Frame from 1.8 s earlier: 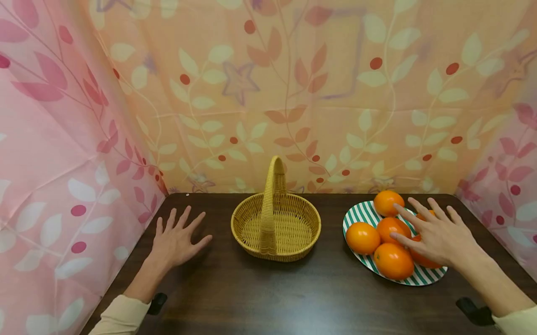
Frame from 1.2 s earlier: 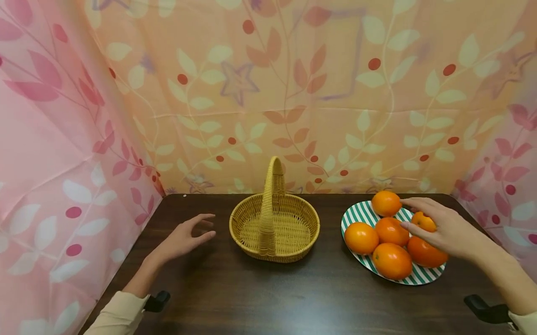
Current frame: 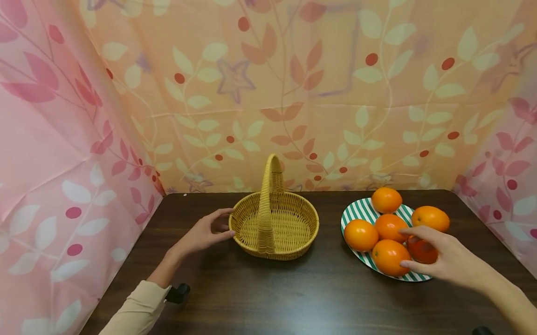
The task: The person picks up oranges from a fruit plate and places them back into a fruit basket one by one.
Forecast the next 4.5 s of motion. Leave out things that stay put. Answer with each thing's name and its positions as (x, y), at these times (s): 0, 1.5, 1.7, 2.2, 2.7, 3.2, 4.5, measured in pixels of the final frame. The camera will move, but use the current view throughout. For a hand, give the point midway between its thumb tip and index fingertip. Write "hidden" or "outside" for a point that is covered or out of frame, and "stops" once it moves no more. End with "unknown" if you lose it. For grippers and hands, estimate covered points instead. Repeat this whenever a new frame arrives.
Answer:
orange: (391, 258) (391, 258) (394, 257) (392, 230) (372, 217) (345, 212) (295, 226)
right hand: (401, 252) (393, 262) (397, 260) (399, 236) (377, 220) (348, 212) (295, 226)

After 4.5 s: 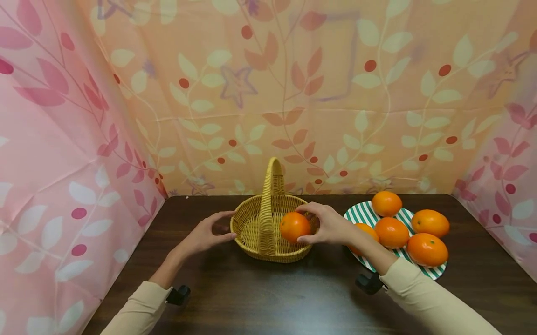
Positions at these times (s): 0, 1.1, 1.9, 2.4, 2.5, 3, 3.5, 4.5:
orange: (295, 227) (286, 236) stops
right hand: (296, 228) (300, 226) (351, 214) (375, 219) (375, 221) (371, 229) (367, 232) (362, 240)

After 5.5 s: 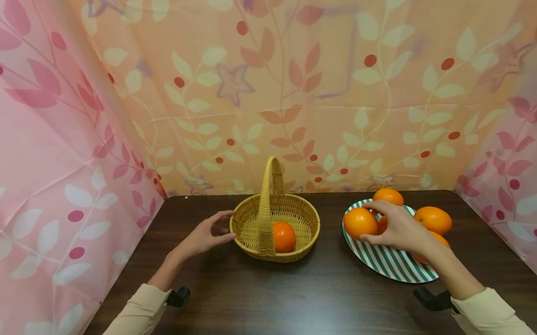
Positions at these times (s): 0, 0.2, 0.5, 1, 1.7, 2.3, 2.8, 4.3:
orange: (361, 223) (355, 220) (347, 214) (332, 209) (308, 211) (302, 217) (293, 223) (293, 223)
right hand: (361, 224) (356, 219) (350, 214) (337, 209) (311, 211) (304, 217) (315, 215) (412, 215)

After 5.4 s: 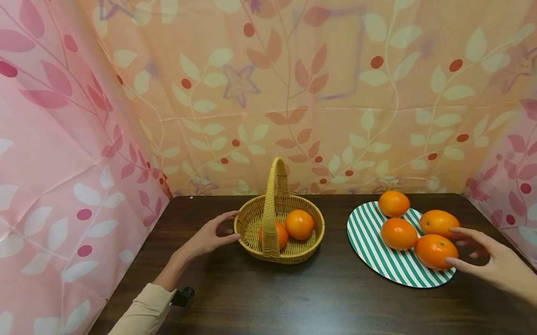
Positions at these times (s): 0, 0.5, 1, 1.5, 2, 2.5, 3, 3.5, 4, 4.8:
orange: (436, 251) (437, 252) (443, 250) (447, 237) (426, 222) (392, 212) (361, 211) (335, 213) (311, 223) (300, 232)
right hand: (451, 246) (443, 254) (450, 252) (455, 238) (433, 224) (399, 214) (368, 212) (340, 214) (315, 222) (309, 229)

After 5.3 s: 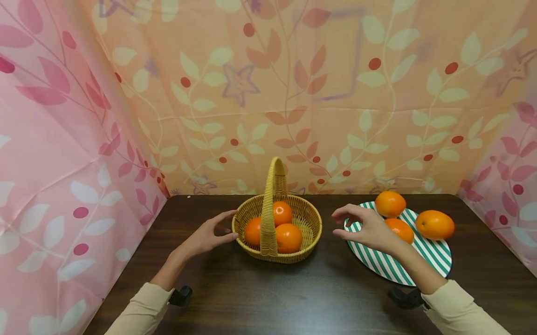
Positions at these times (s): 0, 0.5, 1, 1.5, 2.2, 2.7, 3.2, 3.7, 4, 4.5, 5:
orange: (397, 232) (397, 232) (397, 232) (397, 232) (393, 233) (387, 226) (373, 219) (355, 211) (339, 207) (316, 206) (305, 214)
right hand: (334, 227) (363, 221) (399, 222) (403, 227) (397, 233) (392, 226) (377, 219) (357, 211) (342, 207) (318, 206) (307, 213)

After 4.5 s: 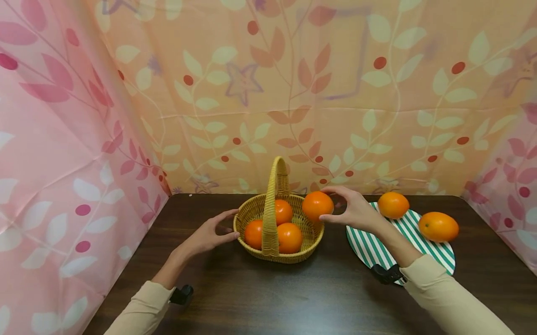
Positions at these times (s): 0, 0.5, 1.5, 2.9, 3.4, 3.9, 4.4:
orange: (318, 207) (307, 214) (301, 222) stops
right hand: (321, 207) (309, 213) (340, 217) (440, 213) (448, 216) (445, 224) (447, 223)

